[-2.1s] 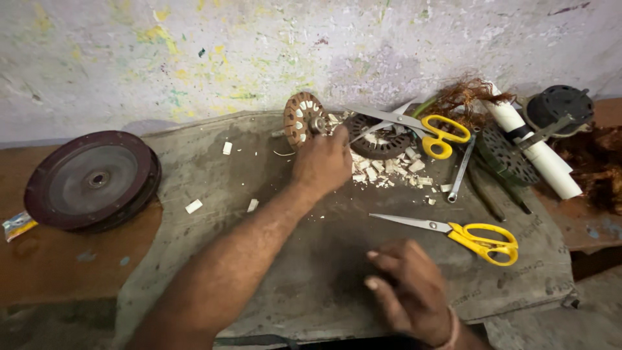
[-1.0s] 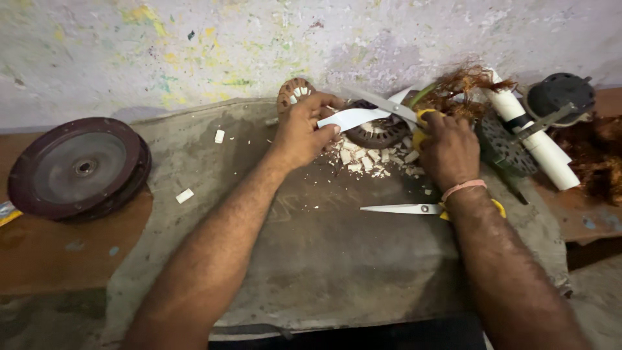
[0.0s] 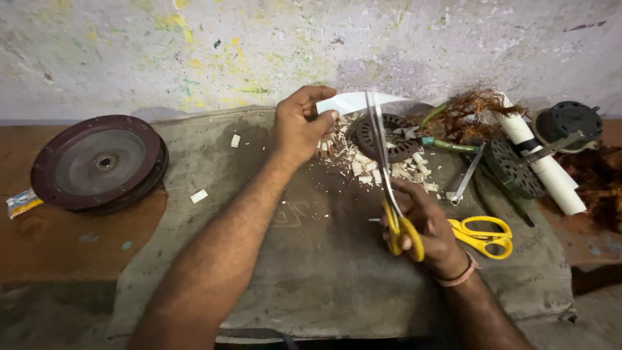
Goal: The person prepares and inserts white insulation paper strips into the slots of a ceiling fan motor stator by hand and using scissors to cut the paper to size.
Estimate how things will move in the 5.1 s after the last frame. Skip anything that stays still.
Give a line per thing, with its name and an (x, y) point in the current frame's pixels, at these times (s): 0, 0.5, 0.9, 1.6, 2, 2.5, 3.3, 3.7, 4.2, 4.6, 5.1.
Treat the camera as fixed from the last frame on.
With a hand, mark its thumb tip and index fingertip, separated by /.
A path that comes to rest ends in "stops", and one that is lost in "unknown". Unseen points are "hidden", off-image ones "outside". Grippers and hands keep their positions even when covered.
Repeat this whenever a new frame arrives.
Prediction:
large yellow-handled scissors: (387, 185) (381, 186) (369, 189) (370, 181) (368, 178) (368, 177) (367, 178) (367, 178) (394, 134) (397, 130) (355, 137)
long white insulation paper strip: (360, 100) (352, 95) (350, 92) (378, 100) (374, 102) (376, 100) (378, 99) (377, 97) (359, 100) stops
small white insulation paper piece: hidden hidden hidden hidden hidden hidden hidden hidden (319, 107) (343, 117) (328, 110)
left hand: (333, 115)/(332, 94) (328, 107)/(327, 91) (321, 101)/(322, 87) (342, 106)/(341, 91) (343, 108)/(342, 94) (341, 107)/(340, 95) (340, 107)/(339, 95) (340, 108)/(340, 96) (325, 112)/(328, 92) (337, 117)/(336, 105) (327, 112)/(325, 99)
right hand: (401, 243)/(390, 182) (403, 242)/(381, 182) (400, 246)/(376, 192) (378, 238)/(376, 182) (379, 234)/(375, 185) (379, 232)/(375, 185) (379, 233)/(376, 186) (380, 233)/(377, 188) (403, 168)/(408, 150) (407, 162)/(405, 154) (335, 122)/(329, 95)

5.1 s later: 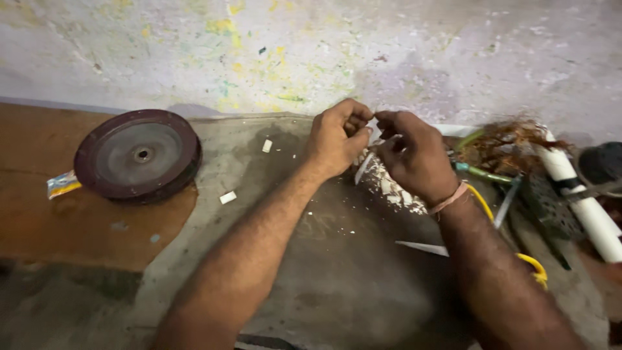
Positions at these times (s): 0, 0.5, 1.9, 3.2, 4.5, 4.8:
small white insulation paper piece: (372, 128) (357, 122) (359, 131) (333, 132) (335, 141) (333, 140)
left hand: (369, 130)/(369, 116) (363, 125)/(359, 124) (356, 129)/(352, 127) (328, 133)/(323, 135) stops
right hand: (380, 142)/(378, 115) (366, 135)/(367, 130) (357, 141)/(364, 122) (342, 151)/(342, 145) (346, 148)/(346, 150) (347, 150)/(346, 151)

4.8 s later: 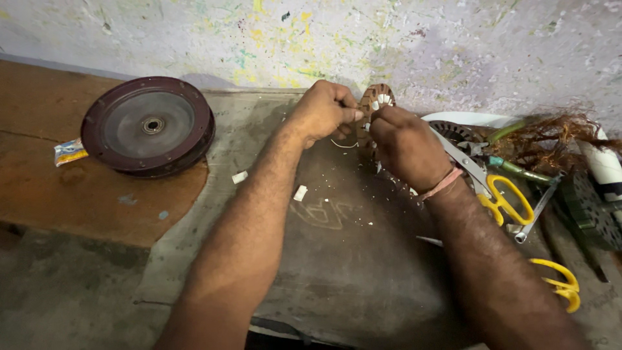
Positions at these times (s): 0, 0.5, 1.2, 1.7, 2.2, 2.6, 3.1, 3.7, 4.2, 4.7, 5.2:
large yellow-handled scissors: (476, 174) (476, 174) (476, 174) (476, 174) (476, 174) (476, 174) (476, 174) (476, 174) (485, 176) (454, 175) (434, 182)
small white insulation paper piece: (366, 124) (373, 110) (376, 110) (372, 108) (372, 108) (374, 109) (377, 111) (408, 112) (407, 106) (405, 103) (395, 108)
left hand: (361, 114)/(358, 113) (365, 106)/(363, 106) (368, 107)/(365, 108) (366, 105)/(364, 109) (365, 107)/(363, 108) (366, 107)/(363, 109) (368, 105)/(365, 101) (402, 114)/(401, 109) (406, 114)/(414, 86) (408, 109)/(413, 82) (401, 110)/(390, 106)
right hand: (382, 137)/(381, 138) (375, 133)/(378, 120) (380, 122)/(381, 116) (380, 119)/(380, 119) (380, 128)/(382, 125) (380, 130)/(375, 122) (392, 123)/(386, 115) (441, 131)/(463, 111) (491, 197)/(499, 180) (440, 221)/(452, 166) (429, 234)/(432, 178)

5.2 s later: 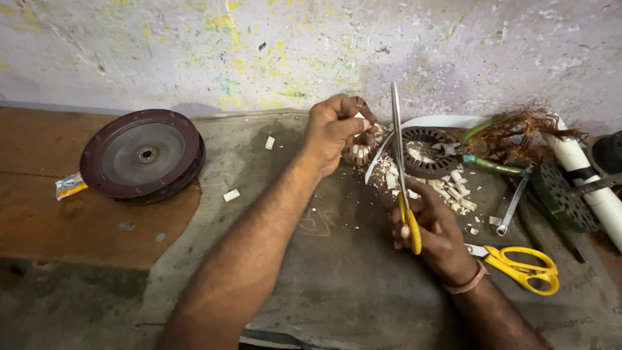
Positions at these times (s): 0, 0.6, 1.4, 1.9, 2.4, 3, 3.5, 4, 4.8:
large yellow-handled scissors: (402, 183) (392, 186) (385, 186) stops
small white insulation paper piece: (361, 120) (356, 106) (354, 108) (341, 110) (344, 107) (354, 100) stops
left hand: (365, 120)/(355, 118) (362, 111)/(363, 111) (359, 113)/(359, 112) (358, 116)/(348, 119) (365, 112)/(340, 119) (356, 104)/(354, 98) (360, 109)/(359, 103) stops
right hand: (403, 230)/(401, 180) (403, 242)/(392, 186) (397, 239)/(385, 188) (396, 238)/(384, 187) (400, 237)/(390, 186) stops

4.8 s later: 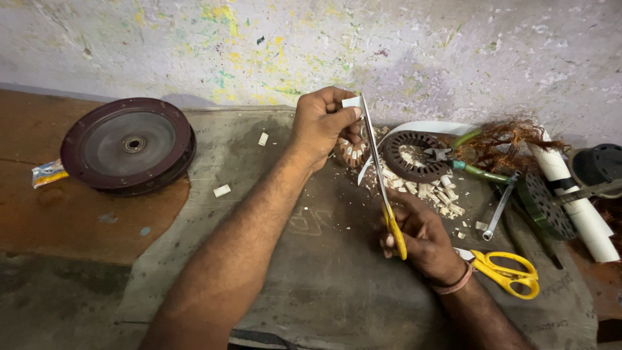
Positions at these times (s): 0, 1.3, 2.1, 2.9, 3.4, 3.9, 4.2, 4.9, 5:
large yellow-handled scissors: (382, 186) (460, 172) (464, 160) stops
small white insulation paper piece: (352, 103) (379, 132) (348, 117) (342, 133) (365, 129) (375, 134) (383, 128) (380, 138) (381, 136)
rusty slotted fan stator with white inserts: (353, 134) (353, 134) (353, 134) (353, 134) (358, 133) (368, 133) (373, 130) stops
left hand: (358, 110)/(358, 105) (373, 131)/(373, 126) (340, 116)/(339, 110) (335, 125)/(331, 124) (354, 124)/(351, 122) (366, 125)/(370, 118) (366, 131)/(374, 112) stops
right hand: (387, 236)/(384, 193) (460, 199)/(458, 191) (343, 125)/(349, 107) (347, 142)/(349, 135) (362, 146)/(367, 140) (373, 143)/(381, 135) (379, 138)/(389, 131) (380, 141)/(387, 132) (385, 140)/(388, 133)

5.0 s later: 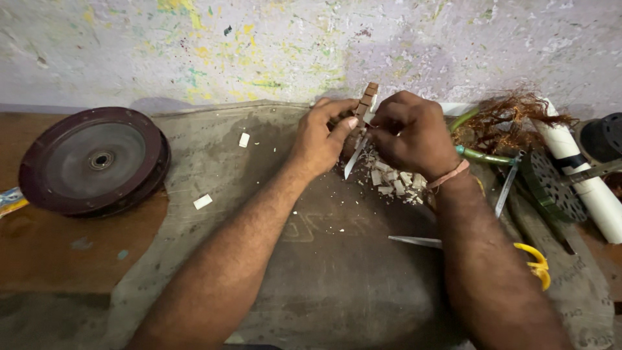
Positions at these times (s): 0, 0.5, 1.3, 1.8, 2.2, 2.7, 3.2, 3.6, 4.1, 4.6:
left hand: (354, 123)/(356, 104) (360, 126)/(360, 105) (360, 127)/(360, 102) (359, 127)/(359, 100) (358, 125)/(350, 109) (360, 125)/(352, 111) (359, 124)/(352, 113) (359, 122)/(351, 114) (360, 128)/(347, 124) (357, 131)/(341, 123)

